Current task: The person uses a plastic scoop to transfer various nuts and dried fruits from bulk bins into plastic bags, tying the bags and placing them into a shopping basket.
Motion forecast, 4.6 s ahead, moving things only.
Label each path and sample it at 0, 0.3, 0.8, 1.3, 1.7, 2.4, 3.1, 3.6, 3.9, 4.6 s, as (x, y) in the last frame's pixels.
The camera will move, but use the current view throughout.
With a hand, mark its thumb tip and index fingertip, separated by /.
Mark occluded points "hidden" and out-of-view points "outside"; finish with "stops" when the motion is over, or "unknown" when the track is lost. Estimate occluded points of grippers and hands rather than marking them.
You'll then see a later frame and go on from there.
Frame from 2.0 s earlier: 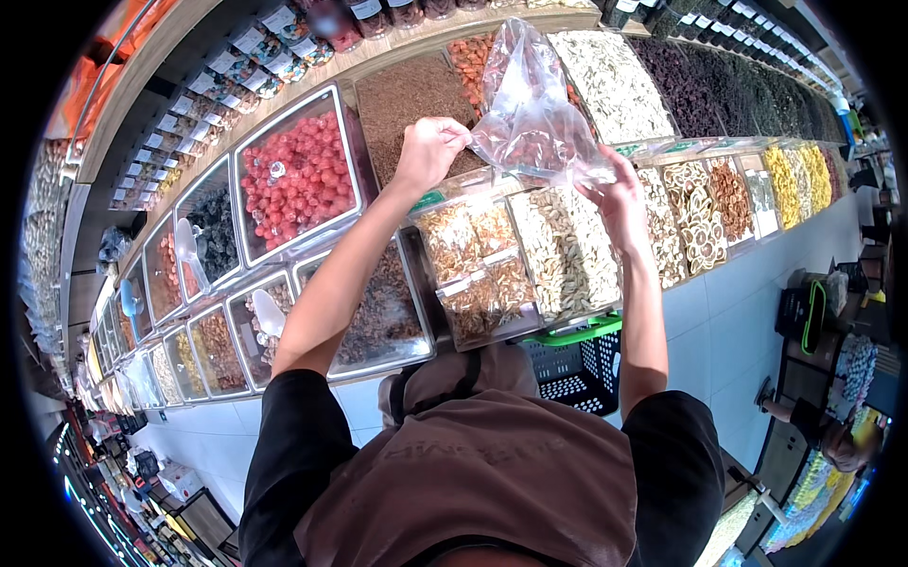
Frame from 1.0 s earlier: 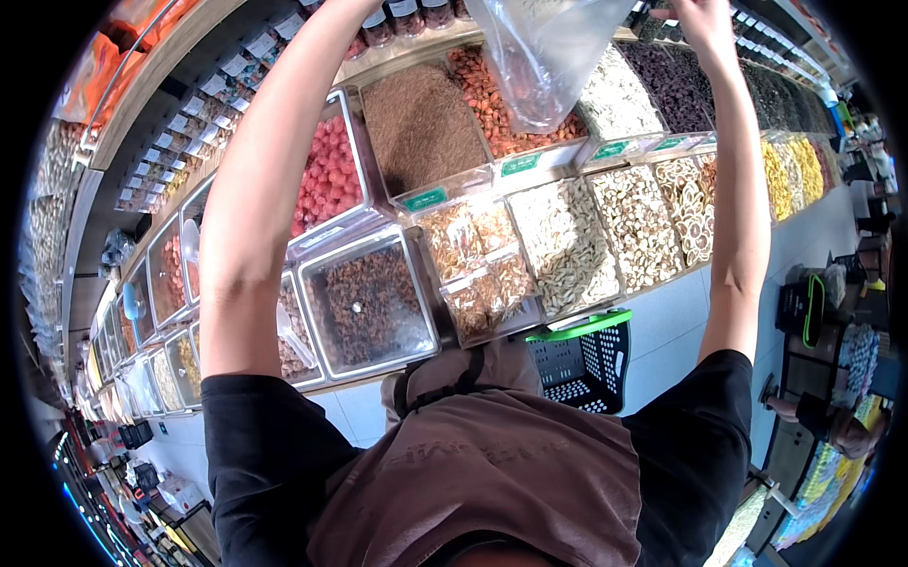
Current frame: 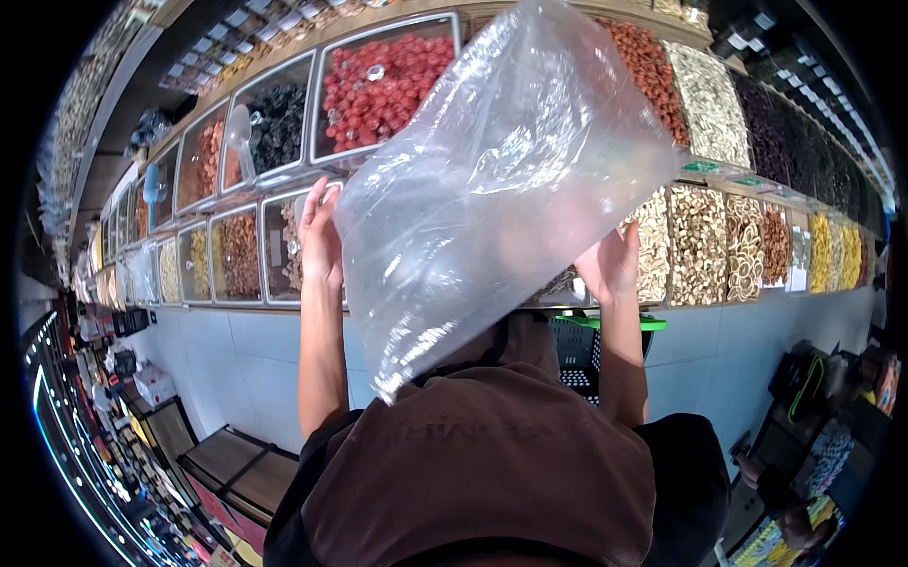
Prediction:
clear plastic bag: (504, 191) (412, 191) (397, 230) (407, 230) (409, 260) stops
black shopping basket with green handle: (582, 357) (582, 357) (582, 357) (582, 357) (582, 357) (585, 368) (550, 389) (493, 382) (456, 379) (382, 371)
left hand: (332, 199)/(328, 182) (311, 193)/(307, 180) (323, 199)/(311, 181) (391, 239)/(380, 207) (427, 332)/(431, 323) (413, 424)/(412, 417) (443, 449)/(452, 441) (442, 476)/(441, 470) (438, 486)/(435, 481) (425, 447)/(423, 443)
right hand: (640, 220)/(585, 185) (499, 193)/(492, 190) (473, 283)/(478, 285) (517, 355)/(514, 357) (600, 333)/(592, 341) (607, 310)/(602, 317) (487, 428)/(490, 435) (458, 477)/(466, 472) (456, 487)/(461, 481) (430, 439)/(431, 432)

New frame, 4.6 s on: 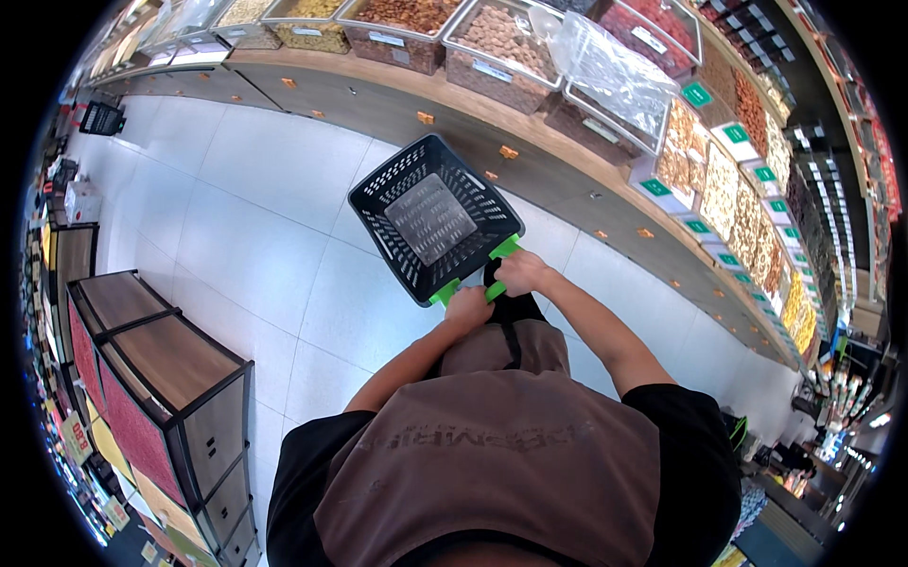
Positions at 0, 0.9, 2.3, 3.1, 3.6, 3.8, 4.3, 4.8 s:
black shopping basket with green handle: (434, 217) (356, 156) (245, 119) (191, 117) (178, 112) (176, 107) (165, 109) (151, 118)
left hand: (490, 302)/(483, 300) (403, 210)/(398, 213) (273, 142)/(274, 147) (214, 124)/(215, 129) (195, 122)/(197, 127) (191, 121)/(191, 126) (183, 114)/(184, 120) (172, 98)/(174, 105)
right hand: (510, 288)/(511, 281) (418, 184)/(418, 183) (281, 119)/(284, 118) (220, 103)/(224, 101) (199, 104)/(204, 102) (196, 102)/(199, 102) (183, 96)/(186, 96) (169, 91)/(170, 78)

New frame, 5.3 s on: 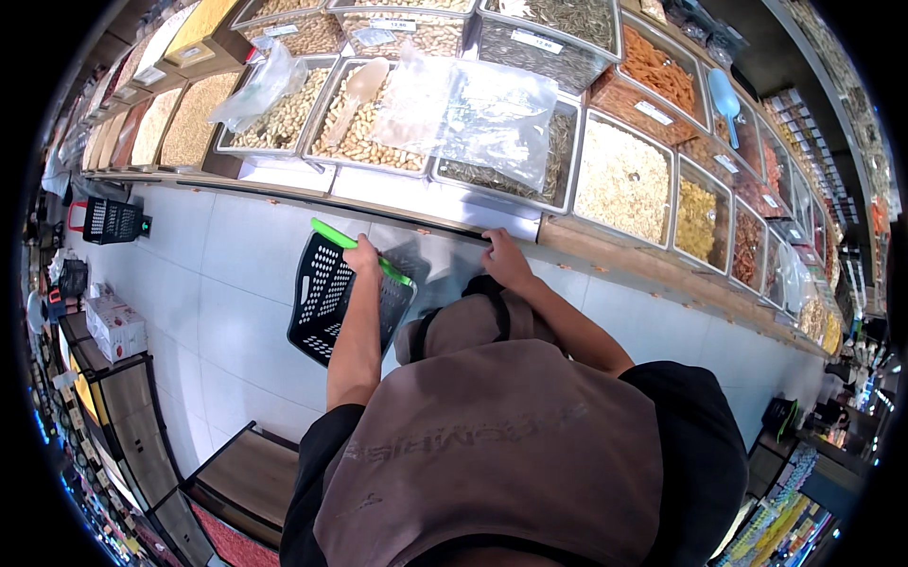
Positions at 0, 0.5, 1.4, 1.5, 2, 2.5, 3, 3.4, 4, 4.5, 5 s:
black shopping basket with green handle: (345, 301) (358, 285) (342, 241) (342, 241) (342, 241) (328, 259) (340, 254) (355, 261) (414, 282) (399, 280) (365, 262)
clear plastic bag: (475, 113) (475, 113) (422, 119) (422, 132) (463, 123) stops
left hand: (361, 234)/(368, 245) (334, 211)/(341, 215) (305, 149)/(334, 158) (320, 129)/(343, 137) (367, 140)/(376, 144) (330, 199)/(339, 204) (331, 203)/(336, 211) (345, 212)/(350, 217) (412, 247)/(414, 257) (404, 240)/(406, 253) (369, 225)/(374, 234)
right hand: (485, 255)/(486, 238) (503, 187)/(499, 161) (415, 193)/(410, 185) (420, 199)/(416, 193) (469, 197)/(480, 158) (460, 189)/(479, 149) (447, 210)/(467, 176) (497, 233)/(516, 209) (592, 345)/(602, 335) (578, 312)/(589, 302) (545, 242)/(554, 234)

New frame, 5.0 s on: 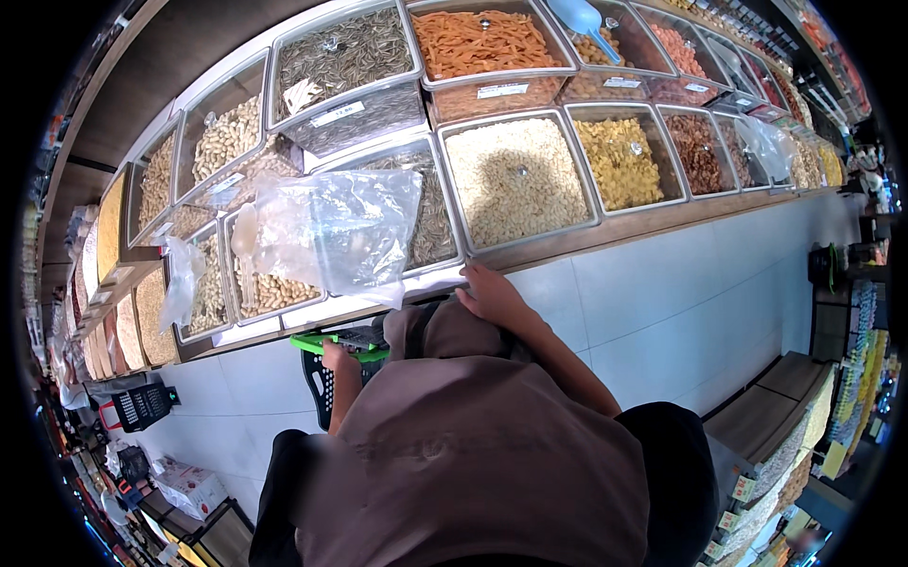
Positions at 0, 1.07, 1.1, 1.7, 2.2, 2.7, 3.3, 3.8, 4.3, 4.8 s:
black shopping basket with green handle: (338, 371) (383, 380) (385, 389) (366, 415) (311, 410) (260, 414) (215, 416) (216, 407) (228, 409) (164, 382)
clear plastic bag with green print: (182, 281) (182, 281) (182, 281) (182, 281) (182, 281) (182, 281) (182, 281) (182, 281) (179, 284) (141, 305)
left hand: (326, 337)/(334, 343) (448, 407)/(444, 410) (449, 407)/(444, 411) (434, 410)/(434, 410) (378, 411)/(377, 412) (312, 410)/(315, 412) (232, 391)/(245, 390) (199, 367)/(209, 362) (189, 368)/(202, 369) (162, 344)/(157, 335)
right hand: (462, 290)/(469, 276) (471, 394)/(440, 382) (470, 396)/(433, 385) (431, 393)/(429, 386) (375, 393)/(372, 385) (301, 397)/(300, 391) (238, 413)/(224, 390) (212, 392)/(210, 381) (196, 282)/(210, 278) (132, 336)/(135, 330)

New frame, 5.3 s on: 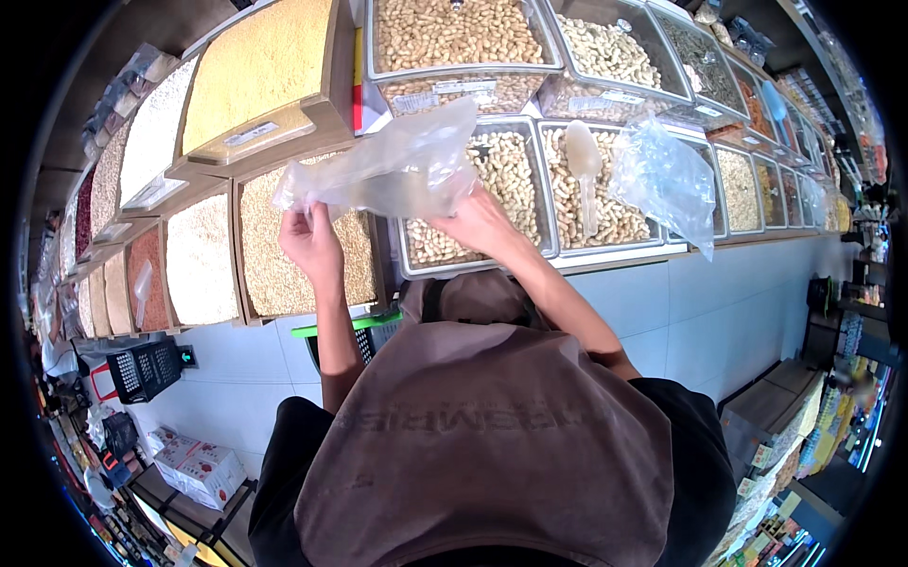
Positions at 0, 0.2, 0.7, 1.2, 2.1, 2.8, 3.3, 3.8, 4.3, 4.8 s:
clear plastic bag with green print: (390, 167) (339, 127) (284, 123) (327, 121) (373, 121) (551, 185) (463, 134) (454, 181) (463, 204) (375, 181)
clear bin lid with knob: (471, 196) (473, 192) (493, 167) (560, 27) (533, 11) (560, 44) stops
left hand: (318, 199)/(320, 195) (310, 194)/(320, 196) (295, 196)/(300, 186) (329, 196)/(334, 186) (357, 195)/(362, 200) (492, 227)/(483, 221) (346, 196)/(352, 202) (510, 208)/(499, 188) (399, 175)/(403, 177) (276, 188)/(281, 186)
right hand: (421, 219)/(431, 185) (465, 194)/(480, 182) (492, 184)/(505, 166) (557, 17)/(565, 5) (530, 9)/outside (506, 231)/(506, 204) (560, 186)/(545, 184) (497, 228)/(494, 216) (522, 225)/(521, 236) (590, 205)/(605, 203)

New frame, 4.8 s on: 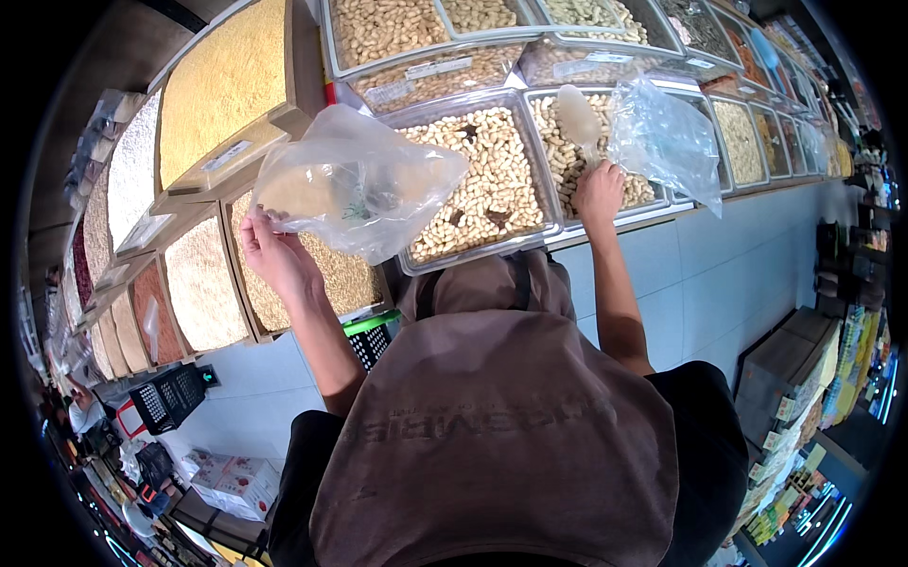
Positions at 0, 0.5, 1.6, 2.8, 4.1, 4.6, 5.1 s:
clear plastic bag with green print: (357, 184) (338, 190) (350, 194) (434, 188) (404, 178) (352, 179) (347, 181)
translucent plastic scoop: (579, 125) (547, 167) (474, 177) (558, 146) (521, 145) (536, 204) (492, 191)
left hand: (257, 212)/(262, 209) (251, 213)/(257, 213) (254, 205)/(267, 207) (343, 160)/(350, 151) (309, 168)/(317, 149) (240, 204)/(240, 187) (243, 204)/(241, 190)
right hand: (586, 173)/(601, 169) (584, 209)/(595, 204) (491, 189)/(499, 207) (624, 182)/(629, 210) (608, 200)/(627, 199) (556, 227)/(572, 230) (505, 201)/(515, 218)

